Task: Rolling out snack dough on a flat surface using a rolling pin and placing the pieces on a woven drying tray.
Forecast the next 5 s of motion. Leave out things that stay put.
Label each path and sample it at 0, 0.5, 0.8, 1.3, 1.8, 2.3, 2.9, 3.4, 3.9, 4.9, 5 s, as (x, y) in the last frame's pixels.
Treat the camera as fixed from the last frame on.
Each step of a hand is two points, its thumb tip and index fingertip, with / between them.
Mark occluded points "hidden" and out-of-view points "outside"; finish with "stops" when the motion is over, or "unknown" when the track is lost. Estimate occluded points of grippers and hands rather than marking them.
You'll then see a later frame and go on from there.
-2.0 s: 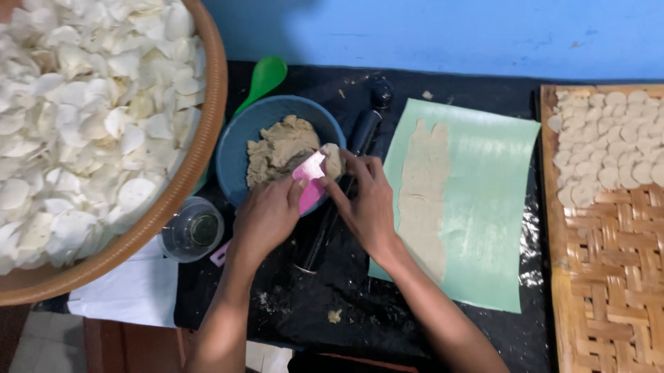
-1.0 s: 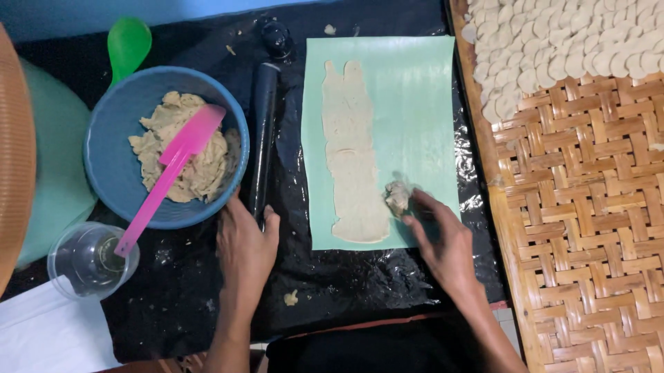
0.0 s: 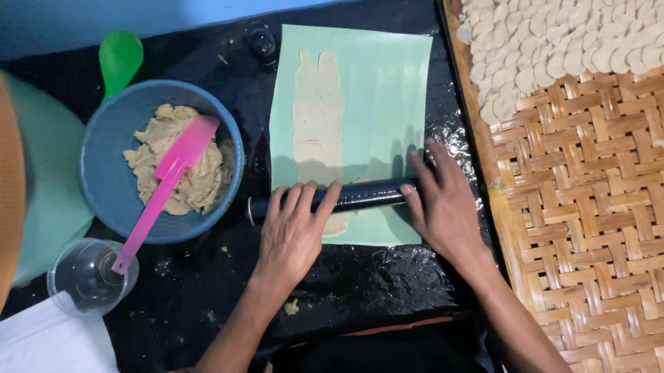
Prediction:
black rolling pin: (355, 197) (347, 213) (349, 201) (349, 192) (349, 189) (353, 166) (349, 178) (346, 217) (344, 218) (348, 203) (345, 198)
left hand: (307, 215)/(334, 181) (335, 237)/(326, 199) (345, 187)/(314, 149) (346, 210)/(336, 177) (340, 207)/(332, 173) (341, 133)/(310, 98) (343, 200)/(332, 166) (349, 229)/(328, 187) (345, 236)/(326, 193) (352, 210)/(323, 168) (351, 191)/(321, 150)
right hand: (405, 187)/(422, 154) (395, 222)/(415, 182) (394, 171)/(406, 136) (392, 160)/(400, 142) (386, 170)/(389, 146) (378, 105)/(385, 72) (399, 137)/(395, 130) (384, 217)/(401, 173) (386, 236)/(408, 194) (384, 199)/(383, 162) (381, 182)/(382, 146)

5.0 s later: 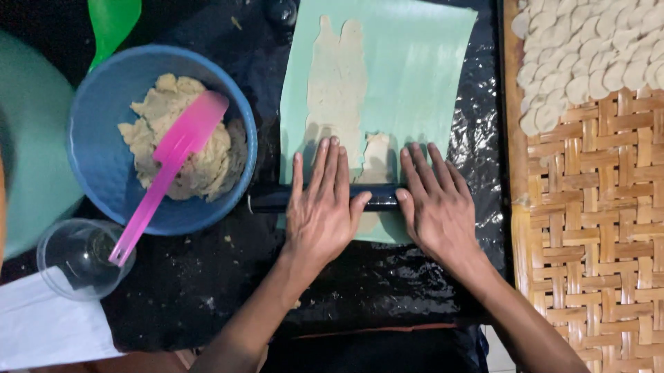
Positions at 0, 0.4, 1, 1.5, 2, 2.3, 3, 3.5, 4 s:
black rolling pin: (359, 198) (364, 175) (363, 201) (365, 158) (373, 155) (368, 196) (366, 218) (367, 202) (365, 195)
light green mat: (371, 120) (371, 120) (371, 120) (371, 120) (373, 138) (368, 177) stops
flattened dough sheet: (335, 122) (335, 122) (335, 122) (335, 122) (350, 149) (347, 185) stops
left hand: (368, 195)/(340, 148) (366, 128)/(331, 74) (353, 216)/(339, 176) (364, 119)/(329, 70) (375, 136)/(358, 112) (358, 213)/(359, 173) (361, 235)/(349, 195) (366, 216)/(346, 167) (361, 204)/(337, 157)
right hand: (402, 188)/(407, 149) (403, 125)/(418, 78) (396, 208)/(412, 169) (392, 119)/(400, 78) (400, 67)/(430, 16) (389, 105)/(408, 64) (399, 221)/(412, 177) (394, 200)/(418, 156) (386, 197)/(404, 157)

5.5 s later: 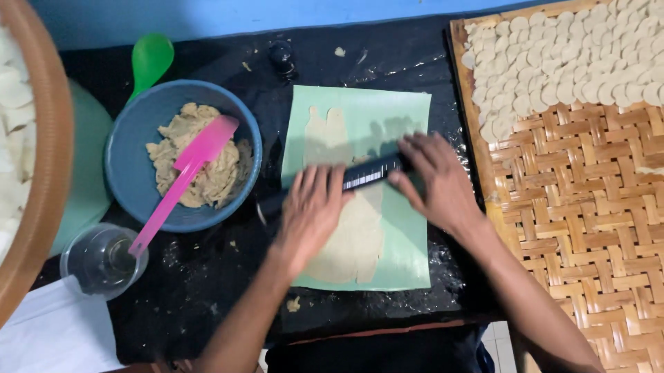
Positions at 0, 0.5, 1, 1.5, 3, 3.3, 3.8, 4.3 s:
black rolling pin: (351, 179) (351, 174) (353, 194) (348, 148) (355, 168) (358, 164) (359, 155) (358, 131)
left hand: (352, 194)/(342, 167) (352, 166)/(323, 128) (355, 210)/(333, 170) (347, 107)/(305, 71) (368, 160)/(340, 115) (368, 137)/(345, 91) (374, 133)/(343, 89) (372, 92)/(340, 46)
right hand: (392, 175)/(401, 141) (377, 163)/(395, 117) (386, 205)/(403, 163) (372, 100)/(377, 62) (386, 151)/(404, 107) (388, 136)/(403, 96) (388, 125)/(403, 87) (392, 77)/(403, 62)

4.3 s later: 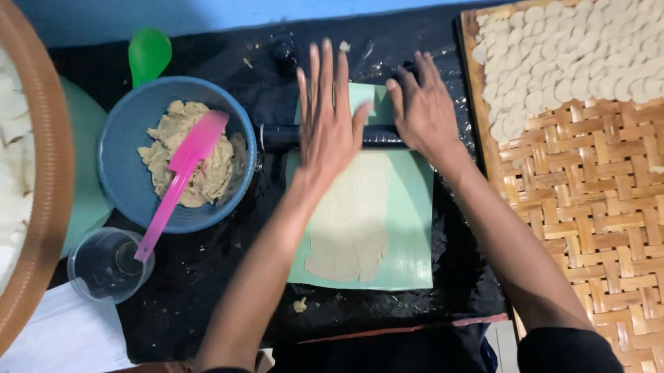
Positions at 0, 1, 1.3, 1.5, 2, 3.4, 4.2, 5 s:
pink spatula: (181, 179) (158, 201) (162, 205) (157, 198) (150, 201) (172, 155) (190, 178) (206, 213)
black rolling pin: (359, 137) (367, 148) stops
blue bowl of dough: (176, 154) (199, 145) (197, 144) (200, 140) (190, 142) (196, 137) (195, 144) (190, 145)
left hand: (372, 99)/(339, 53) (159, 216)/(149, 198) (159, 217)/(166, 217) (156, 198)/(160, 203) (154, 193)/(156, 199) (206, 128)/(205, 133) (215, 148)/(211, 155) (221, 188)/(219, 200)
right hand: (392, 83)/(403, 68) (251, 160)/(256, 124) (253, 164)/(265, 122) (257, 165)/(272, 120) (244, 172)/(268, 121) (241, 172)/(257, 143) (245, 178)/(266, 139) (279, 180)/(286, 155)

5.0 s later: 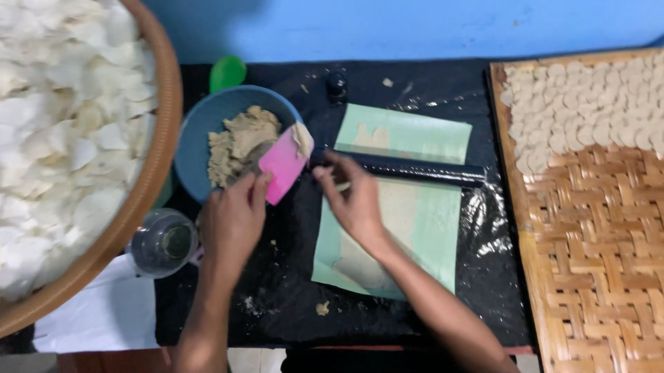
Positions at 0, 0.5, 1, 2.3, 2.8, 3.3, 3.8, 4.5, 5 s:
pink spatula: (259, 186) (347, 181) (374, 122) (313, 110) stops
black rolling pin: (398, 168) (398, 168) (399, 135) (393, 144) (426, 75) (385, 196) (397, 197) (399, 191) (402, 212)
light green mat: (392, 203) (392, 203) (392, 203) (392, 203) (392, 202) (409, 221) (418, 200) stops
flattened dough sheet: (378, 207) (378, 207) (378, 207) (378, 207) (376, 210) (394, 231) (396, 225) stops
small piece of dough: (302, 139) (433, 168) (411, 175) (398, 169) stops
left hand: (267, 175)/(261, 188) (368, 196)/(350, 162) (377, 132)/(372, 119) (355, 150)/(373, 130) (394, 129)/(380, 90) (380, 215)/(373, 183) (398, 214)/(389, 171) (401, 187)/(380, 144) (370, 223)/(387, 195)
right hand: (315, 177)/(322, 158) (431, 171)/(439, 157) (410, 178)/(420, 173) (452, 178)/(462, 166) (464, 137)/(476, 129) (484, 144)/(477, 143) (432, 195)/(444, 159) (432, 184)/(450, 149) (438, 231)/(452, 196)

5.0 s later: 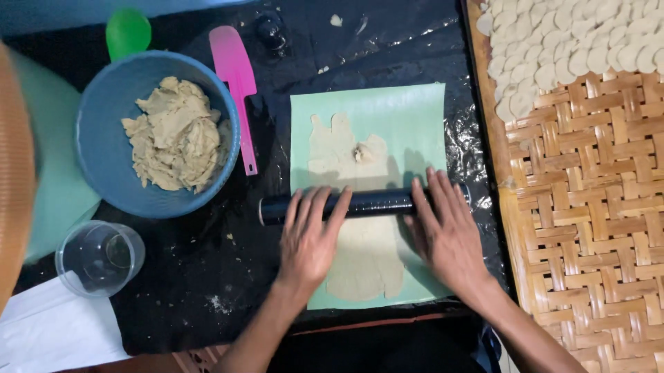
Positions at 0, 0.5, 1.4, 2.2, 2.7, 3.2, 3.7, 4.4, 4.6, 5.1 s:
black rolling pin: (364, 204) (362, 162) (368, 191) (370, 144) (365, 153) (353, 137) (352, 126) (360, 171) (362, 158) (365, 132)
left hand: (330, 221)/(345, 188) (346, 179)/(341, 141) (347, 215)/(340, 180) (360, 109)/(329, 64) (356, 160)/(343, 130) (342, 160)/(335, 125) (344, 124)/(328, 80) (342, 191)/(334, 156) (353, 162)/(328, 121) (357, 86)/(322, 41)
right hand: (407, 220)/(418, 180) (393, 158)/(396, 121) (391, 187)/(406, 142) (377, 101)/(388, 61) (385, 99)/(391, 83) (384, 116)/(387, 96) (378, 87)/(379, 59) (375, 178)/(386, 138) (372, 149)/(387, 107) (376, 71)/(386, 38)

